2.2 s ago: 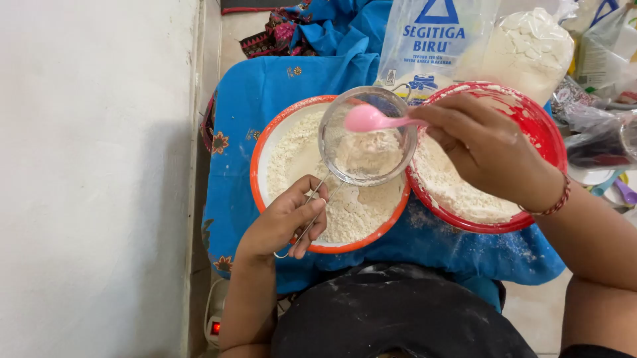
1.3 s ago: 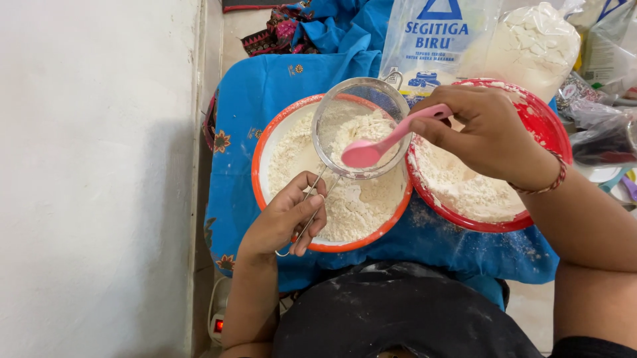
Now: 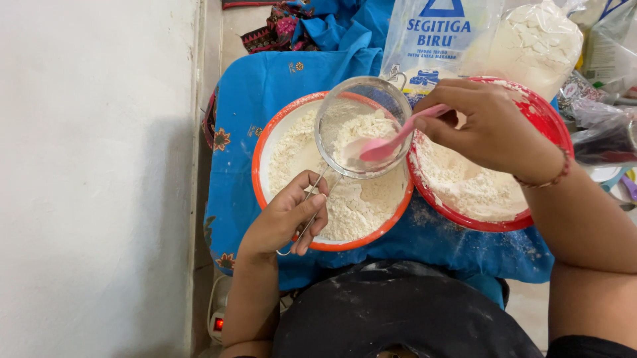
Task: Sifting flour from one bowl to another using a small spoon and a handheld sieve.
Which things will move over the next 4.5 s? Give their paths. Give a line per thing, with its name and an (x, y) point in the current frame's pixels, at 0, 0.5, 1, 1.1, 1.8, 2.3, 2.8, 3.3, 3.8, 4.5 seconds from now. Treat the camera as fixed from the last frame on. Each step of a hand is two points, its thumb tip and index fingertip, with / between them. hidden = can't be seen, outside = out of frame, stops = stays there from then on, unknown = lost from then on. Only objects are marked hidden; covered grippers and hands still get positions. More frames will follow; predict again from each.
metal mesh sieve: (361, 130) (361, 131) (359, 129) (358, 130) (362, 131) (345, 120) (352, 123) (353, 126) (351, 127) (346, 122)
pink plastic spoon: (398, 138) (388, 120) (381, 133) (384, 126) (380, 113) (379, 146) (380, 142) (369, 116) (376, 152) (398, 125)
right hand: (420, 126)/(417, 121) (411, 124)/(403, 111) (404, 132)/(395, 122) (407, 128)/(397, 117) (406, 124)/(400, 113) (400, 149)/(400, 140) (405, 141)/(393, 133) (397, 129)/(382, 113) (416, 158)/(387, 150) (426, 137)/(411, 129)

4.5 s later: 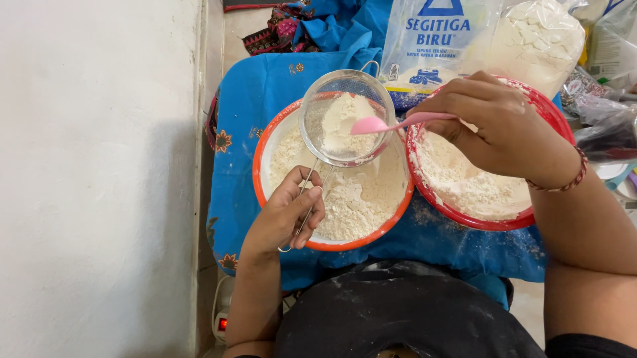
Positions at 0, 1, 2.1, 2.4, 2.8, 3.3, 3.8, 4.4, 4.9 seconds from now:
pink plastic spoon: (398, 124) (367, 142) (375, 133) (375, 132) (374, 124) (371, 121) (359, 131) (363, 137) (367, 145)
left hand: (315, 188)/(319, 183) (318, 193)/(322, 189) (319, 192)/(323, 187) (318, 195)/(322, 188) (317, 192)/(321, 186) (320, 196)/(320, 194) (312, 194)/(312, 187) (307, 187)/(305, 186) (314, 205)/(311, 198)
right hand: (426, 137)/(411, 129) (396, 144)/(378, 137) (400, 141)/(387, 131) (406, 141)/(391, 128) (405, 135)/(391, 123) (403, 131)/(386, 115) (393, 154)/(376, 127) (399, 158)/(382, 130) (402, 163)/(387, 141)

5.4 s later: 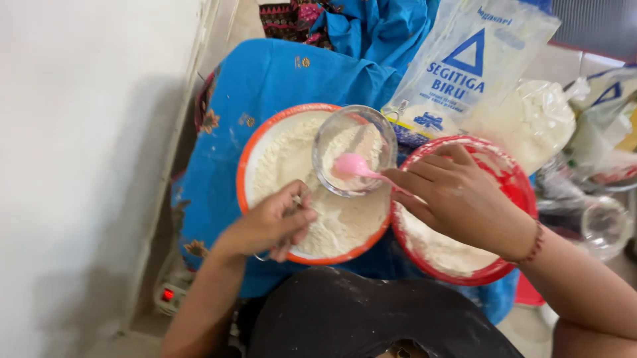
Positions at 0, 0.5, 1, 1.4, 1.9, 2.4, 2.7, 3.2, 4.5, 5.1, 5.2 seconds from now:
metal mesh sieve: (352, 153) (352, 160) (355, 170) (358, 166) (355, 159) (359, 163) (356, 161) (357, 160) (284, 133) (276, 125) (280, 127)
pink plastic spoon: (369, 173) (380, 173) (392, 169) (400, 155) (388, 186) (390, 160) (380, 185) (397, 162) (317, 199) (296, 196) (308, 172)
left hand: (313, 214)/(306, 208) (308, 221)/(303, 216) (306, 226)/(306, 224) (310, 222)/(312, 220) (309, 220)/(309, 219) (309, 222)/(314, 220) (309, 222)/(310, 220) (309, 222)/(310, 220) (254, 205)/(256, 197) stops
right hand: (397, 199)/(388, 174) (404, 187)/(392, 172) (414, 184)/(412, 172) (417, 172)/(415, 158) (416, 194)/(406, 184) (411, 180)/(405, 161) (406, 196)/(398, 184) (419, 177)/(416, 163) (332, 199)/(332, 191) (314, 197)/(311, 190) (326, 177)/(324, 169)

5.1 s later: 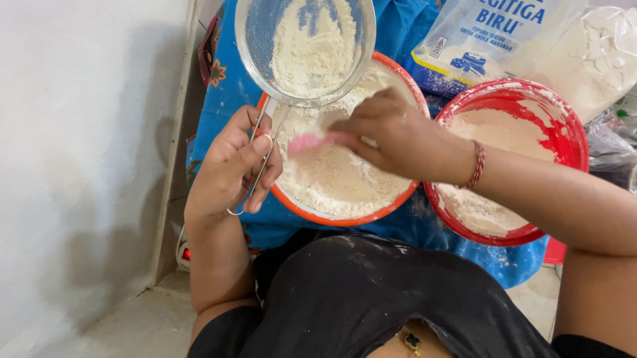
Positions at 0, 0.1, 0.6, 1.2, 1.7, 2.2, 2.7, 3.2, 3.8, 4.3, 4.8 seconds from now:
metal mesh sieve: (305, 48) (309, 50) (326, 58) (335, 62) (339, 64) (341, 66) (345, 71) (385, 94) (385, 88) (384, 91) (379, 84)
pink plastic spoon: (318, 141) (335, 113) (361, 146) (386, 155) (409, 149) (435, 135) (438, 139) (455, 87) (406, 94) (417, 106) (397, 123)
left hand: (265, 139)/(267, 133) (268, 142)/(269, 135) (273, 146)/(277, 141) (280, 149)/(283, 144) (283, 149)/(288, 144) (284, 151)/(288, 147) (289, 153)/(293, 149) (318, 157)/(320, 155) (324, 158)/(324, 154) (323, 158)/(323, 156) (321, 153)/(321, 151)
right hand: (340, 143)/(336, 136) (356, 121)/(354, 112) (383, 161)/(376, 144) (404, 167)/(401, 158) (425, 153)/(424, 154) (460, 148)/(451, 134) (466, 155)/(462, 142) (485, 106)/(489, 89) (427, 111)/(427, 98) (440, 105)/(438, 105) (421, 125)/(421, 123)

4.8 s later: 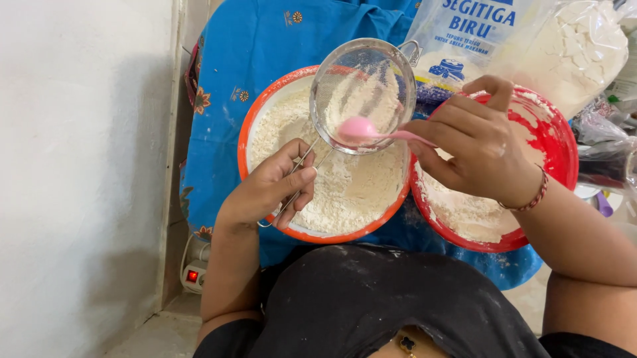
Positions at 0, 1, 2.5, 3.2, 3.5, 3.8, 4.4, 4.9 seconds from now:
metal mesh sieve: (360, 99) (378, 117) (372, 110) (376, 116) (371, 110) (371, 109) (371, 108) (367, 105)
pink plastic spoon: (382, 135) (413, 95) (413, 109) (402, 150) (400, 141) (410, 141) (416, 132) (534, 129)
right hand: (406, 136)/(406, 133) (437, 99)/(436, 95) (440, 108)/(434, 105) (429, 150)/(418, 144) (428, 136)/(422, 134) (434, 141)/(424, 136) (444, 128)/(437, 127) (581, 117)/(571, 119)

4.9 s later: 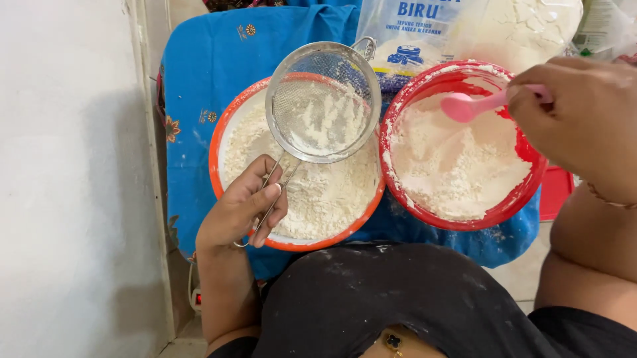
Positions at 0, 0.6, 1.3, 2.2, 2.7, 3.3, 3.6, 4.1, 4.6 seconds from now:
metal mesh sieve: (321, 106) (322, 106) (328, 116) (326, 114) (322, 111) (329, 116) stops
pink plastic spoon: (490, 101) (462, 142) (465, 95) (401, 91) (443, 123) (432, 91) (360, 112) (366, 126) (355, 98)
right hand: (530, 83)/(523, 87) (492, 122)/(484, 130) (507, 56)/(485, 74) (451, 94)/(446, 98) (473, 111)/(464, 112) (472, 72)/(462, 65) (382, 110)/(374, 101) (388, 119)/(381, 113) (382, 105)/(374, 92)

